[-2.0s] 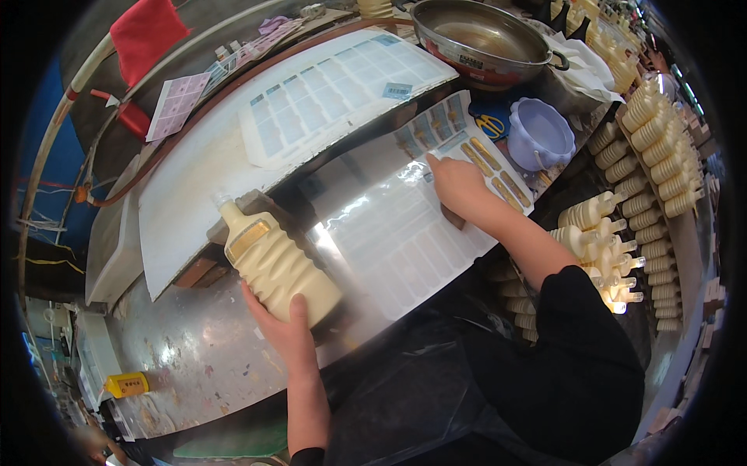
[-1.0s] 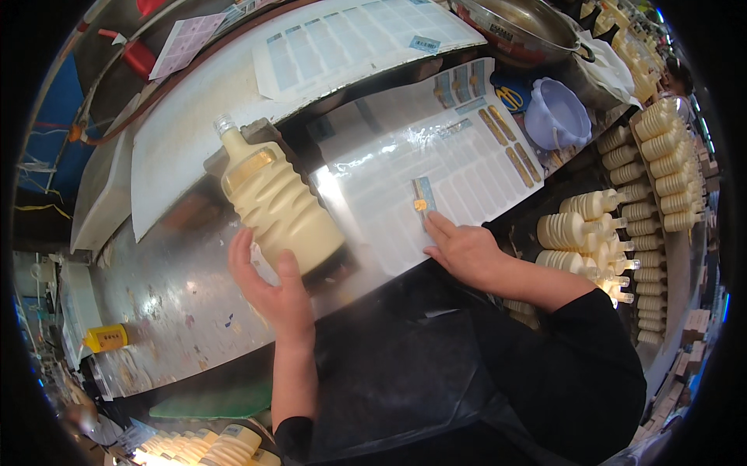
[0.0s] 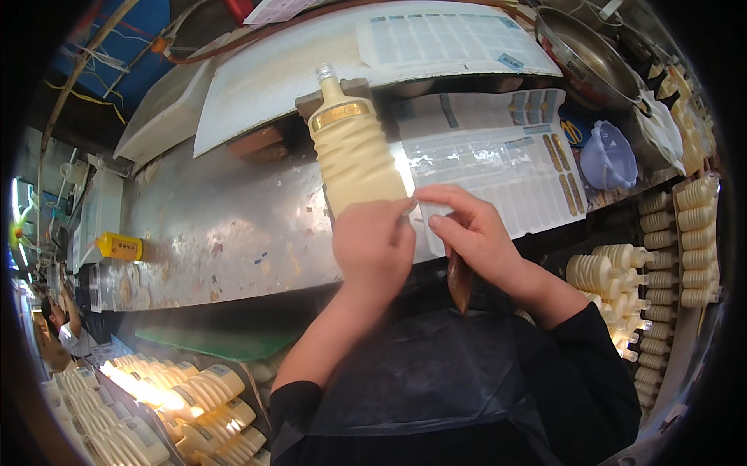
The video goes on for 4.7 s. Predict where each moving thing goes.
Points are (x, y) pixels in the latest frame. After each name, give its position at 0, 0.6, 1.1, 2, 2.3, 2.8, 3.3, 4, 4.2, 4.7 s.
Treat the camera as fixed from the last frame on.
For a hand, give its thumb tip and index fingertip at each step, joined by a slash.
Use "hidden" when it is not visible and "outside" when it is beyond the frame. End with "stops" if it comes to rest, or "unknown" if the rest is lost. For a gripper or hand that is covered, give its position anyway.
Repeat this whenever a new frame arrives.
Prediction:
blue-grey decal label with gold emblem: (437, 213) (367, 201) stops
flat brown scraper: (459, 281) (434, 247) (437, 248) (437, 242) (432, 242) (436, 244) (437, 245) (436, 243) (437, 242) (448, 239)
left hand: (402, 221)/(405, 200) (353, 221)/(339, 204) (348, 201)/(334, 189) (344, 199)/(324, 185) (358, 190)/(323, 181) (348, 204)/(329, 186) (348, 204)/(329, 185) (347, 206)/(329, 185) (347, 204)/(329, 184) (352, 227)/(329, 196)
right hand: (431, 223)/(417, 192) (399, 198)/(402, 208) (408, 197)/(413, 204) (392, 192)/(395, 173) (391, 195)/(396, 175) (395, 195)/(395, 175) (395, 195)/(396, 174) (396, 194)/(396, 174) (396, 191)/(395, 175) (419, 192)/(403, 181)

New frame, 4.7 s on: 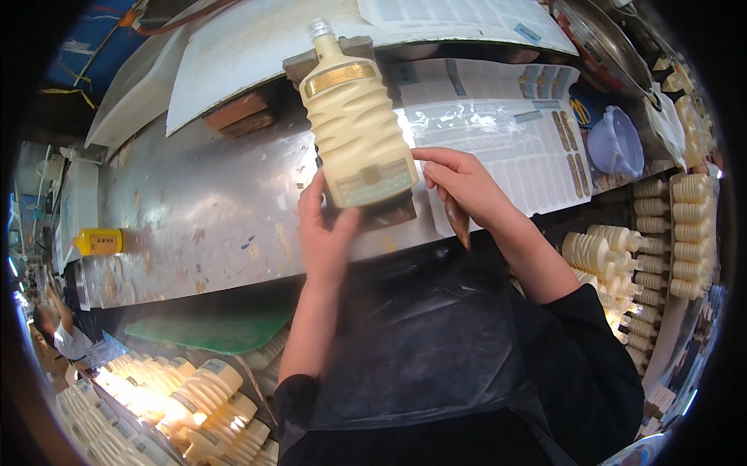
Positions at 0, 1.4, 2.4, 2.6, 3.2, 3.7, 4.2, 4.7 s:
flat brown scraper: (458, 219) (443, 224) (444, 226) (443, 226) (435, 227) (436, 225) (384, 147) (355, 215)
left hand: (350, 206)/(323, 170) (334, 188)/(322, 168) (330, 186)/(323, 169) (322, 188)/(320, 169) (330, 186)/(320, 170) (333, 186)/(320, 171) (363, 197)/(319, 164) (325, 186)/(316, 158)
right hand: (427, 167)/(407, 153) (407, 165)/(401, 160) (418, 164)/(402, 157) (417, 165)/(401, 158) (399, 169)/(398, 153) (400, 171)/(399, 157) (400, 159)/(392, 134) (387, 219)/(374, 205)

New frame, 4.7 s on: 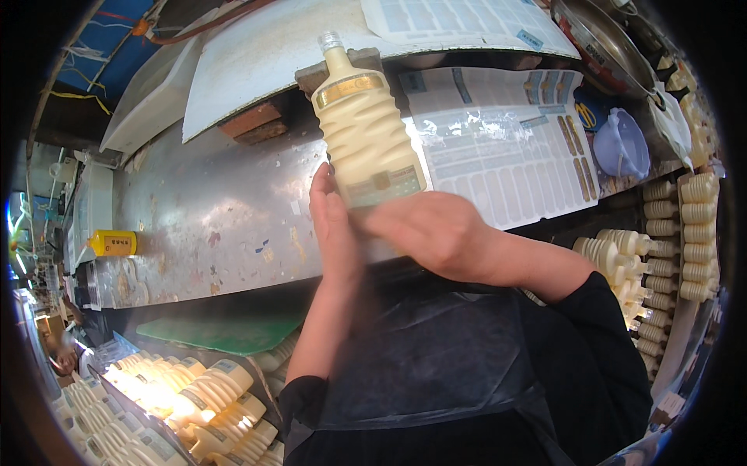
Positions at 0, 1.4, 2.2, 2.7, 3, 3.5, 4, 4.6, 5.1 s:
blue-grey decal label with gold emblem: (381, 182) (376, 181) (398, 172) (390, 174) hidden hidden hidden (387, 178) (385, 180)
flat brown scraper: (364, 219) (420, 172) (385, 216) (394, 172) (404, 181) (398, 203) (391, 207) (433, 191) (412, 206)
left hand: (335, 192)/(327, 165) (360, 203)/(328, 165) (380, 199)/(342, 167) (398, 198)/(350, 167) (391, 202)/(349, 166) (364, 189)/(332, 171) (345, 184)/(333, 172) (348, 179)/(335, 171) (342, 179)/(339, 170)
right hand: (395, 223)/(382, 209) (426, 163)/(423, 141) (411, 241)/(393, 229) (407, 184)/(395, 164) (399, 189)/(395, 167) (397, 201)/(398, 176) (397, 200)/(395, 176) (443, 178)/(441, 164) (418, 186)/(417, 171)

